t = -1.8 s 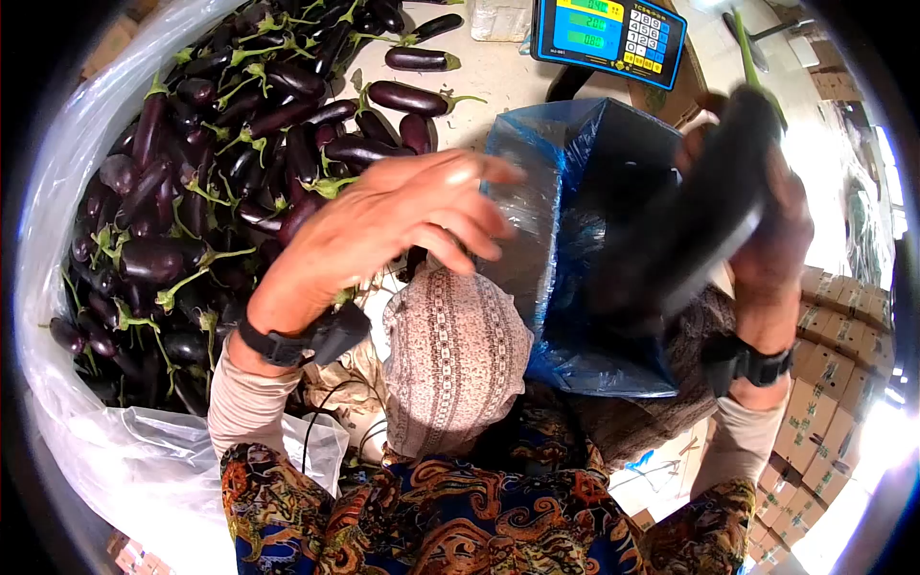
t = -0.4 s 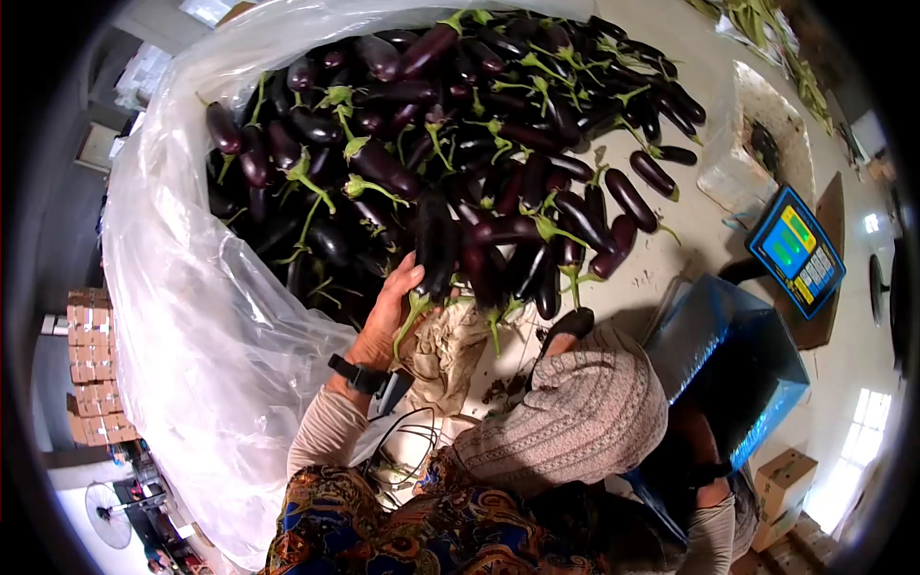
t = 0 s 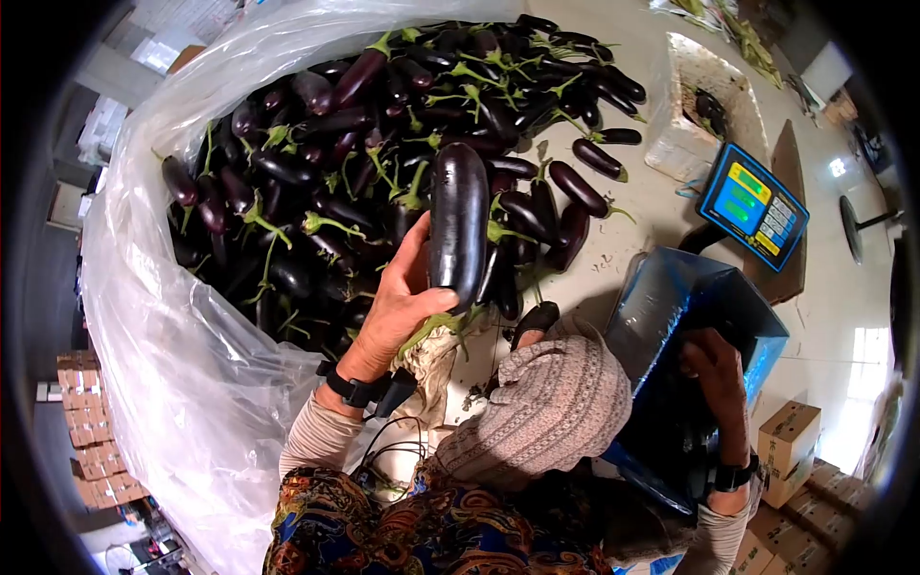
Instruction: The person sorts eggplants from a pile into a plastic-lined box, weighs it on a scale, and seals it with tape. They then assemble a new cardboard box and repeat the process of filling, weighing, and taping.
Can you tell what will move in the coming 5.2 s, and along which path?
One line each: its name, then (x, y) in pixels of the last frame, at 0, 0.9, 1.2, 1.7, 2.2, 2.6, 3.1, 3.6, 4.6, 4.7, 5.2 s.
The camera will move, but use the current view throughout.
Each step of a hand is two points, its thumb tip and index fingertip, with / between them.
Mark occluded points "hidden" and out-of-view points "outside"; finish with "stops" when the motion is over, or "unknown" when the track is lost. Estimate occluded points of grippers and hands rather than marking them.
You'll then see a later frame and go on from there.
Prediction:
glossy thick eggplant: (459, 223) (708, 418) hidden hidden hidden hidden hidden hidden hidden hidden hidden
plump purple eggplant: (349, 216) (349, 216) (349, 216) (349, 216) (349, 216) (377, 200) (461, 110) (730, 370) hidden hidden hidden
left hand: (458, 294)/(440, 214) (678, 301)/(718, 282) (499, 302)/(505, 293) (425, 300)/(421, 276) (374, 211)/(373, 235) (395, 215)/(368, 224) (450, 226)/(447, 188) (691, 364)/(744, 378) (494, 331)/(507, 321) (480, 336)/(487, 324) (331, 283)/(331, 269)
right hand: (686, 350)/(683, 342) (726, 422)/(722, 406) (687, 389)/(688, 393) (644, 410)/(644, 410) (647, 412)/(645, 408) (649, 416)/(645, 411) (652, 396)/(652, 397) (768, 322)/(728, 295) (663, 391)/(666, 388) (660, 394)/(662, 391) (672, 399)/(674, 386)

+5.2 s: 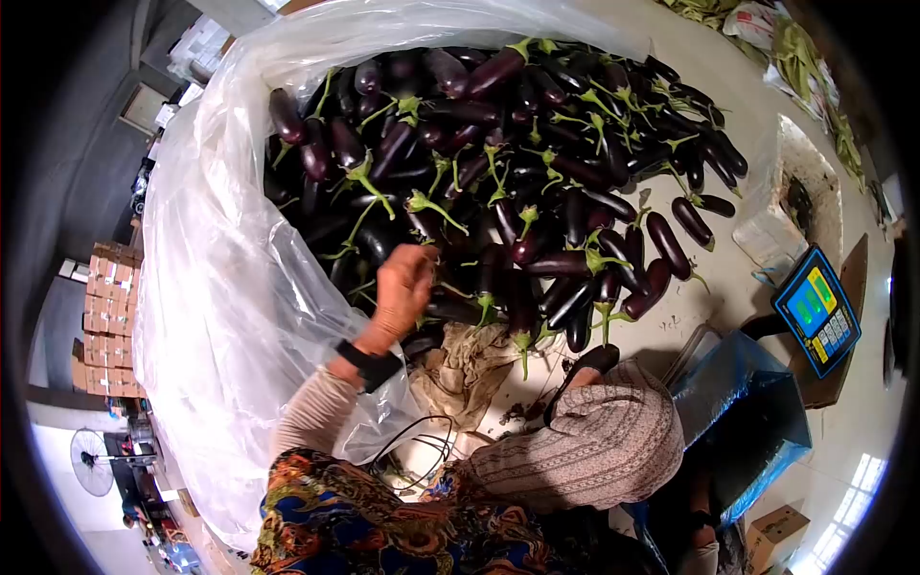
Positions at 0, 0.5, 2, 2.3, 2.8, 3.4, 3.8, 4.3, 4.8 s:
thick blackish eggplant: hidden (247, 244) (783, 365) (810, 465) (710, 492) hidden hidden hidden hidden
long-stemmed dark eggplant: hidden hidden hidden (349, 292) (357, 286) (513, 327) (551, 321) (552, 321) (611, 318)
left hand: (430, 268)/(434, 253) (243, 301)/(233, 267) (624, 374)/(637, 312) (376, 312)/(355, 292) (379, 292)/(354, 292) (474, 331)/(514, 323) (523, 314)/(558, 319) (539, 320)/(552, 320) (598, 311)/(623, 320)
right hand: (687, 470)/(694, 458) (691, 469)/(695, 460) (793, 423)/(786, 346) (840, 443)/(824, 428) (725, 448)/(728, 434) (696, 434)/(706, 424) (695, 424)/(711, 416) (717, 424)/(727, 418) (696, 421)/(714, 411)

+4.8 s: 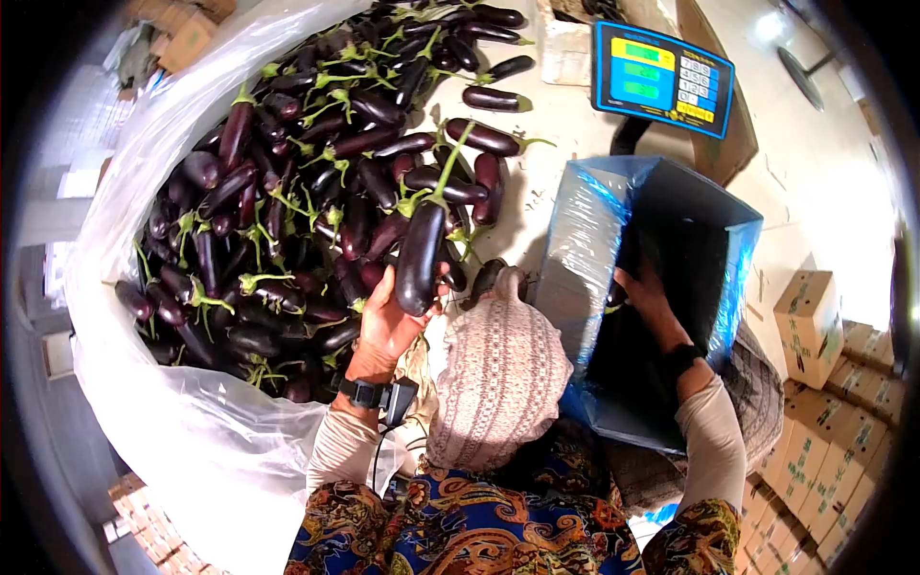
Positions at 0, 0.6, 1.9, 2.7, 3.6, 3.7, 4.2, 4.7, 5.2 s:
long-stemmed dark eggplant: (420, 256) (416, 284) (450, 305) stops
small dark eggplant: hidden hidden (342, 167) (434, 4) hidden hidden hidden hidden hidden
curved black eggplant: hidden hidden (379, 186) hidden (342, 210) (366, 200) (383, 184) (400, 218) (400, 260)
left hand: (384, 267)/(427, 251) (412, 307)/(408, 281) (353, 170)/(350, 173) outside (348, 228)/(328, 211) (369, 239)/(346, 217) (361, 250)/(372, 230) (389, 269)/(394, 254) (393, 295)/(389, 285)
right hand: (612, 272)/(630, 248) (608, 277)/(618, 252) (614, 282)/(619, 267) (600, 282)/(612, 252) (611, 280)/(616, 262) (616, 281)/(618, 264) (616, 280)/(615, 263) (624, 281)/(624, 268) (634, 289)/(629, 279)

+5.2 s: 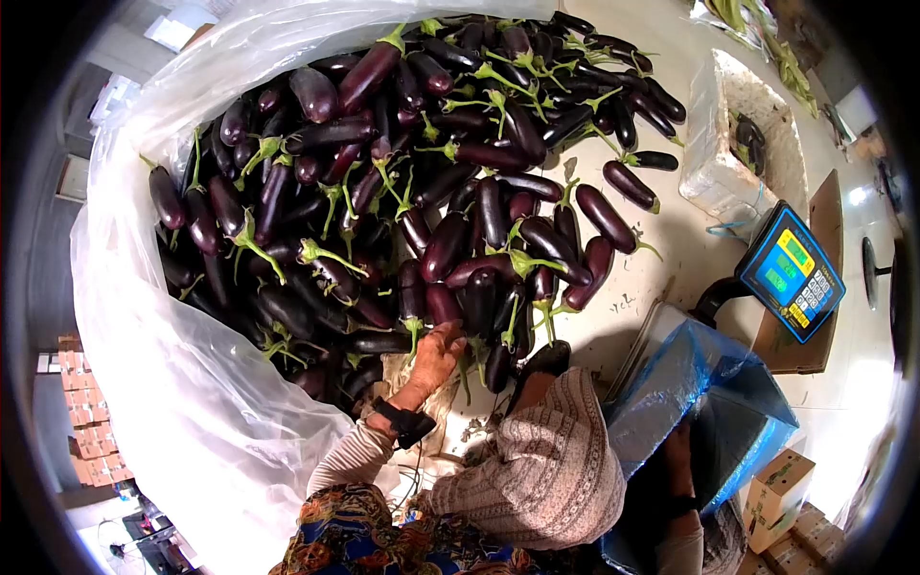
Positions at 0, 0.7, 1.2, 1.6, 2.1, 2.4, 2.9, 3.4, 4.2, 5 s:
dull purple eggplant: (313, 95) (310, 87) (347, 119) (460, 239) (471, 226) stops
long reddish-purple eggplant: (368, 76) (368, 76) (387, 103) (486, 173) (527, 177) stops
slender dark eggplant: (332, 135) (315, 140) (301, 145) (422, 223) (466, 278) (495, 288) (510, 298) stops
large curved dark eggplant: hidden hidden hidden hidden hidden hidden (414, 248) (489, 263) (812, 444) hidden
left hand: (461, 340)/(460, 327) (341, 112)/(319, 79) (365, 161)/(347, 122) (436, 264)/(430, 247) (426, 294)/(416, 259) (469, 321)/(454, 297) (433, 279)/(425, 245) (417, 272)/(425, 250) (704, 473)/(752, 403) (503, 378)/(511, 364)
right hand: (666, 423)/(663, 411) (663, 423)/(663, 408) (668, 422)/(665, 408) (670, 421)/(668, 410) (665, 424)/(666, 413) (666, 424)/(666, 411) (665, 424)/(666, 408) (661, 421)/(668, 410) (851, 470)/(845, 423) (681, 402)/(691, 395)

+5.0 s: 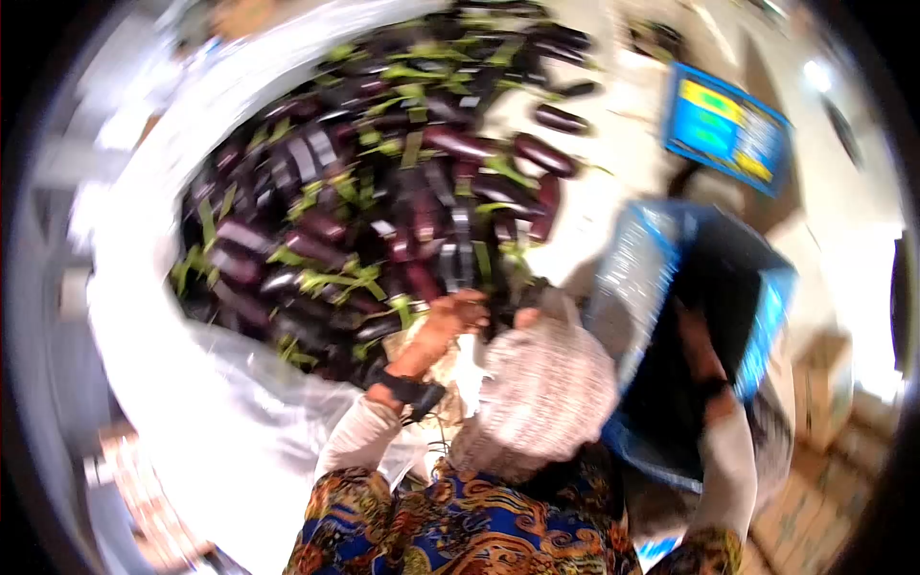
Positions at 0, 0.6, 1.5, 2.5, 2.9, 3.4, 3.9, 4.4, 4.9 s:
long glossy purple eggplant: hidden hidden (360, 226) (783, 342) (752, 366) (698, 392) (693, 361) (681, 373) hidden
left hand: (474, 312)/(481, 299) (327, 302)/(315, 285) (292, 243)/(289, 215) (762, 343)/(796, 322) (762, 343)/(770, 305) (751, 348)/(729, 319) (738, 329)/(711, 309) (704, 343)/(699, 326) (713, 256)/(700, 233)
right hand: (675, 298)/(685, 290) (688, 324)/(690, 310) (688, 335)/(694, 317) (750, 331)/(768, 317) (750, 334)/(767, 313) (749, 339)/(767, 314) (740, 340)/(759, 317) (733, 350)/(758, 326) (775, 363)/(794, 334)

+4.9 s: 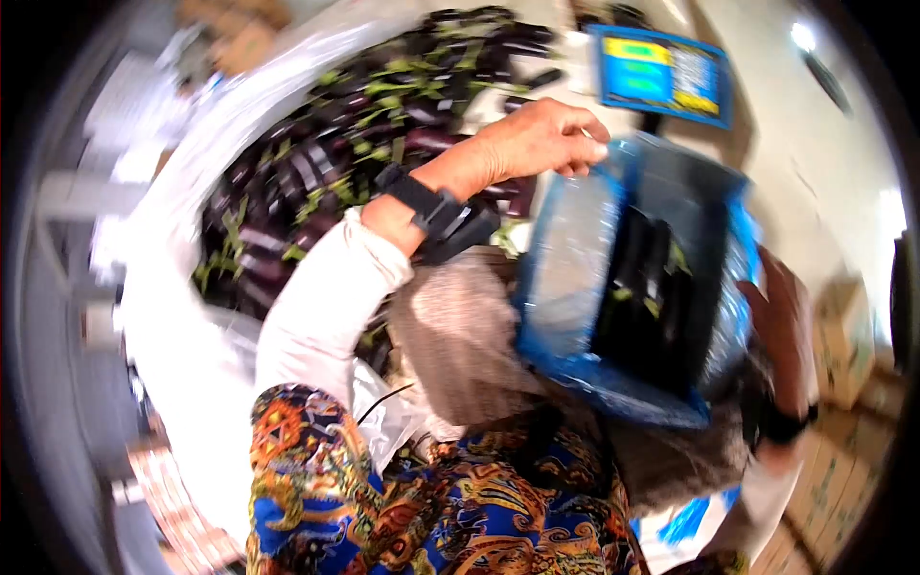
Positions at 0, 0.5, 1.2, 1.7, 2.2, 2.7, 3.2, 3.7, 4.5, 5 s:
dark eggplant with thick stem: hidden hidden hidden hidden hidden (383, 320) (331, 263) (652, 248) hidden hidden
box lined with blue plastic: (640, 280) (648, 273) (626, 264) (633, 258) (638, 253) (645, 255) (636, 270) stops
left hand: (607, 156)/(604, 148) (294, 330)/(297, 331) (366, 340)/(363, 325) (394, 314)/(393, 296) (392, 326)/(393, 310) (391, 326)/(394, 310) (306, 249)/(337, 227) (693, 278)/(687, 208) (412, 283)/(412, 278) (438, 265)/(419, 247)
right hand: (753, 283)/(766, 247) (661, 345)/(662, 301) (594, 398)/(584, 368) (596, 400)/(581, 366) (593, 392)/(577, 359) (597, 401)/(587, 362) (595, 387)/(599, 325) (678, 211)/(660, 195) (643, 292)/(654, 260) (644, 295)/(653, 264)

